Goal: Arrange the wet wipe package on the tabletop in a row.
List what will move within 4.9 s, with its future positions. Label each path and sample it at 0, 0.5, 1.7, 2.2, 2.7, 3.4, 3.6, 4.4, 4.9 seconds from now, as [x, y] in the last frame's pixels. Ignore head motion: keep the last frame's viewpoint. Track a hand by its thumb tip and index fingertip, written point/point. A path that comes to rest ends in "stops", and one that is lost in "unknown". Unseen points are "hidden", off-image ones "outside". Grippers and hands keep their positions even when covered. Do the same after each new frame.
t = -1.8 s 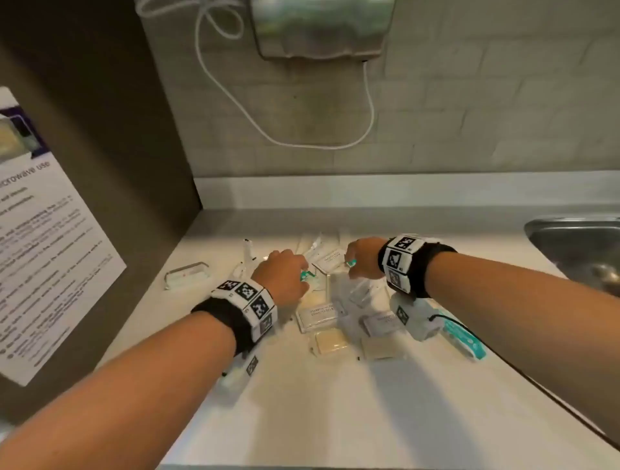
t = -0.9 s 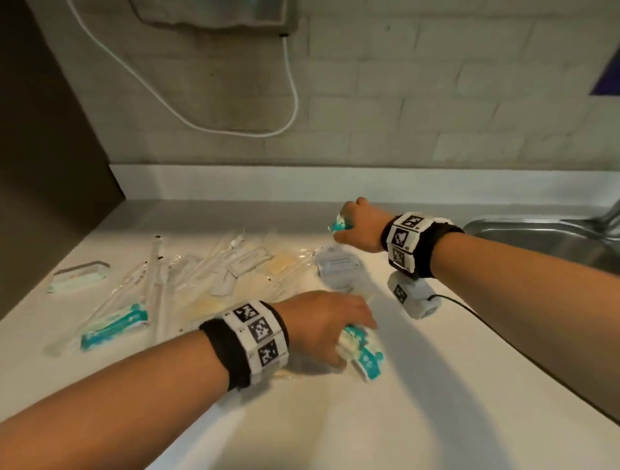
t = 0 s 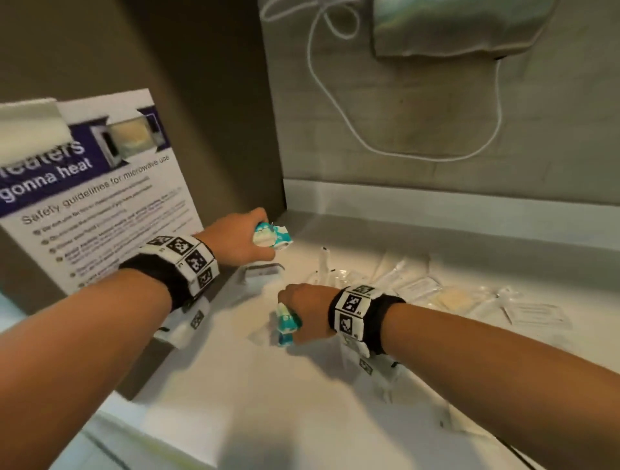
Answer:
teal wet wipe pack: [285, 335] [289, 330] outside outside outside outside outside outside outside
teal wet wipe pack: [285, 316] [295, 320] outside outside outside outside outside outside outside
teal wet wipe pack: [263, 272] [276, 270] outside outside outside outside outside outside outside
teal wet wipe pack: [281, 237] [274, 262] outside outside outside outside outside outside outside
teal wet wipe pack: [265, 234] [270, 257] outside outside outside outside outside outside outside
left hand: [275, 254]/[266, 233] [260, 287]/[268, 258] outside outside outside outside/[615, 292] outside outside outside/[619, 308]
right hand: [289, 340]/[289, 311] [301, 343]/[295, 313] outside outside outside outside outside outside outside

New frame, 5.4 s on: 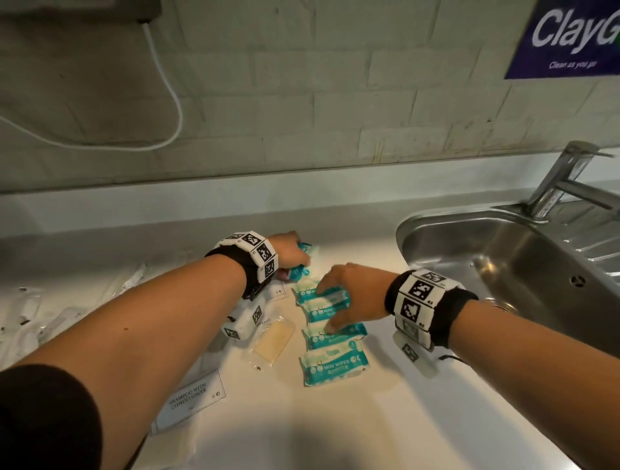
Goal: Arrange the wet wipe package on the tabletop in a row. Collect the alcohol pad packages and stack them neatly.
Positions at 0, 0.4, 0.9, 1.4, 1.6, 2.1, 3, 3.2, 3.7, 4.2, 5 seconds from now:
teal wet wipe pack: [334, 364] [334, 364] [334, 364] [334, 364] [334, 364] [334, 364] [334, 364] [334, 364] [334, 364] [322, 349] [321, 334]
teal wet wipe pack: [333, 334] [329, 334] [328, 332] [323, 322] [323, 322] [327, 320] [318, 322] [317, 323] [317, 325] [309, 329] hidden
teal wet wipe pack: [325, 308] [322, 309] [323, 308] [315, 299] [314, 298] [325, 297] [309, 302] [306, 303] [299, 294] stops
teal wet wipe pack: [310, 291] [310, 291] [310, 291] [310, 291] [310, 291] [310, 291] [304, 284] [303, 283] [315, 285] [322, 285] [301, 276]
teal wet wipe pack: [303, 260] [311, 267] [307, 270] [307, 262] [307, 262] [313, 262] [314, 261] [314, 261] [319, 260] [312, 260] [312, 260]
left hand: [308, 261]/[301, 247] [314, 254]/[287, 267] [298, 263]/[294, 265] [299, 258]/[299, 258] [300, 257]/[299, 256] [298, 275]/[294, 256] [307, 274]/[312, 259] [307, 274]/[312, 259] [313, 292]/[321, 268] [312, 310]/[325, 282] [266, 268]/[272, 255]
right hand: [324, 324]/[317, 287] [322, 337]/[309, 285] [322, 331]/[309, 281] [315, 321]/[306, 275] [314, 320]/[306, 276] [330, 270]/[321, 254] [315, 318]/[305, 294] [314, 318]/[302, 294] [315, 342]/[305, 318] [327, 363]/[314, 333] [301, 326]/[307, 319]

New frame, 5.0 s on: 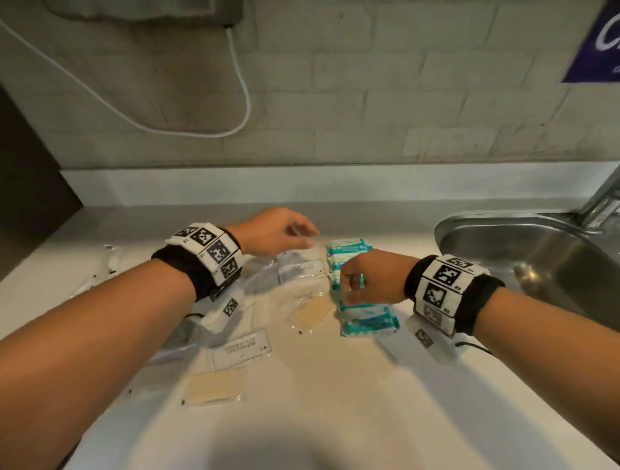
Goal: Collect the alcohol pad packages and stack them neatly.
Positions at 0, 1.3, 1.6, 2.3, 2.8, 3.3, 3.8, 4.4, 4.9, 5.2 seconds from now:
stack of white alcohol pad packets: [300, 270] [196, 272] [178, 270] [91, 235] [105, 239] [117, 241] [111, 241] [61, 243] [65, 248] [49, 257]
white alcohol pad packet: [240, 349] [240, 349] [240, 349] [240, 349] [153, 336] [191, 281] [193, 284] [101, 318] [126, 298] [124, 301]
left hand: [314, 244]/[319, 234] [214, 261]/[212, 249] [188, 237]/[194, 242] [83, 233]/[89, 218] [99, 236]/[105, 222] [106, 238]/[114, 224] [106, 236]/[103, 221] [52, 237]/[51, 225] [50, 242]/[57, 230] [38, 254]/[39, 235]
right hand: [342, 297]/[347, 293] [264, 280]/[259, 273] [181, 279]/[188, 248] [164, 325]/[167, 321] [150, 339]/[156, 324] [191, 283]/[184, 268] [202, 284]/[190, 262] [112, 312]/[121, 308] [138, 294]/[141, 290] [144, 283]/[126, 279]

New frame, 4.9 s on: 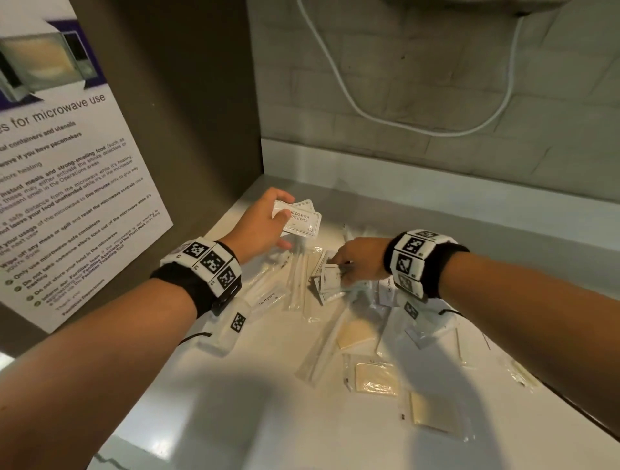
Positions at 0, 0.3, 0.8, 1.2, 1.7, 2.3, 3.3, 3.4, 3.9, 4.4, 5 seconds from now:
stack of white alcohol pad packets: [297, 220] [284, 225] [286, 233] [331, 259] [465, 337] [576, 466] [569, 468] [569, 464] [595, 389] [618, 321] [505, 305]
bunch of beige band-aid packets: [531, 366] [531, 366] [531, 366] [531, 366] [531, 366] [531, 366] [531, 366] [531, 366] hidden hidden [416, 313]
left hand: [286, 212]/[292, 201] [274, 219]/[279, 202] [274, 228]/[285, 211] [321, 228]/[337, 228] [465, 342]/[475, 309] outside/[552, 454] outside/[548, 457] outside/[558, 460] [601, 422]/[582, 355] [532, 377]/[544, 347] [409, 320]/[415, 296]
right hand: [341, 281]/[336, 276] [339, 269]/[317, 258] [341, 284]/[333, 262] [349, 271]/[354, 248] [470, 383]/[469, 311] outside/[593, 455] outside/[567, 459] outside/[566, 459] [604, 412]/[586, 386] outside/[618, 325] [510, 317]/[512, 304]

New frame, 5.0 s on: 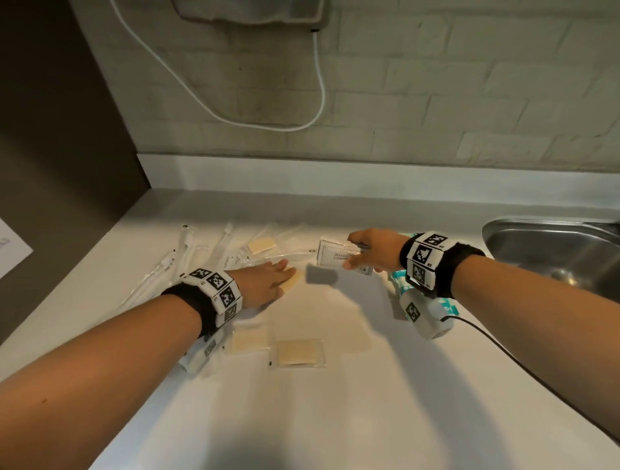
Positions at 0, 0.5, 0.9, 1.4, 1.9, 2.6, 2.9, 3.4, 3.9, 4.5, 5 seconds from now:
stack of white alcohol pad packets: [340, 255] [330, 263] [331, 260] [321, 271] [331, 264] [309, 272] [288, 274] [280, 272] [293, 262] [311, 269] [325, 258]
beige band-aid packet: [249, 338] [249, 338] [249, 338] [260, 344] hidden hidden hidden hidden hidden hidden hidden
bunch of beige band-aid packets: [290, 281] [281, 279] [291, 274] [262, 340] [292, 327] [272, 333] [227, 316] [235, 310] [224, 271] [269, 234] [263, 221]
left hand: [281, 287]/[289, 268] [270, 273]/[273, 270] [295, 289]/[284, 269] [251, 361]/[261, 325] [293, 339]/[294, 313] [270, 351]/[271, 322] [235, 341]/[220, 309] [233, 339]/[218, 308] [222, 284]/[212, 270] [263, 254]/[260, 233] [257, 234]/[261, 217]
right hand: [341, 263]/[348, 254] [329, 271]/[335, 264] [333, 268]/[336, 259] [324, 279]/[327, 271] [333, 274]/[336, 264] [314, 282]/[317, 274] [293, 281]/[296, 272] [284, 280]/[285, 269] [296, 270]/[299, 260] [316, 276]/[318, 267] [330, 265]/[334, 258]

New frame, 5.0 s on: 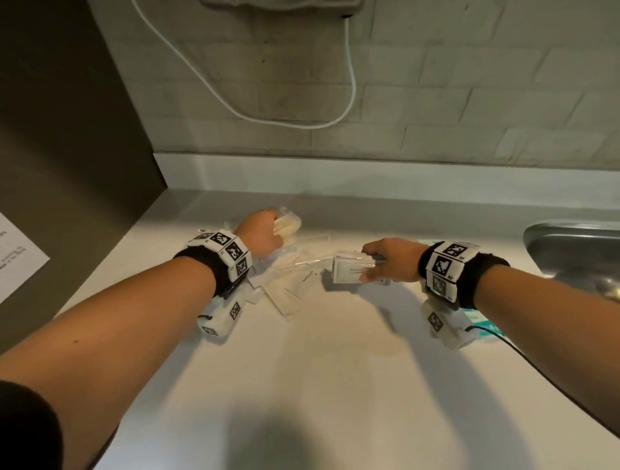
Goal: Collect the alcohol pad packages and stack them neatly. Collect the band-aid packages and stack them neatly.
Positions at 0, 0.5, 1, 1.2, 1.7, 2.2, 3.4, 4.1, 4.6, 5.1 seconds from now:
stack of white alcohol pad packets: [355, 268] [404, 266] [400, 273] [396, 268] [384, 266] [381, 268] [366, 256] [371, 253] stops
bunch of beige band-aid packets: [286, 226] [380, 334] [380, 334] [375, 335] [375, 335] [375, 335] [375, 335] [375, 335] [375, 335] [383, 338]
left hand: [280, 240]/[283, 222] [383, 357]/[388, 322] [395, 339]/[381, 297] [390, 295]/[376, 235] [377, 283]/[375, 261] [378, 286]/[372, 257] [365, 274]/[364, 242] [360, 267]/[356, 248] [378, 300]/[352, 280] [392, 366]/[370, 325]
right hand: [361, 277]/[364, 268] [411, 278]/[414, 261] [406, 283]/[410, 274] [402, 279]/[407, 271] [385, 276]/[385, 262] [388, 286]/[385, 262] [379, 279]/[375, 258] [384, 271]/[382, 250] [387, 304]/[371, 270] [400, 363]/[382, 324]

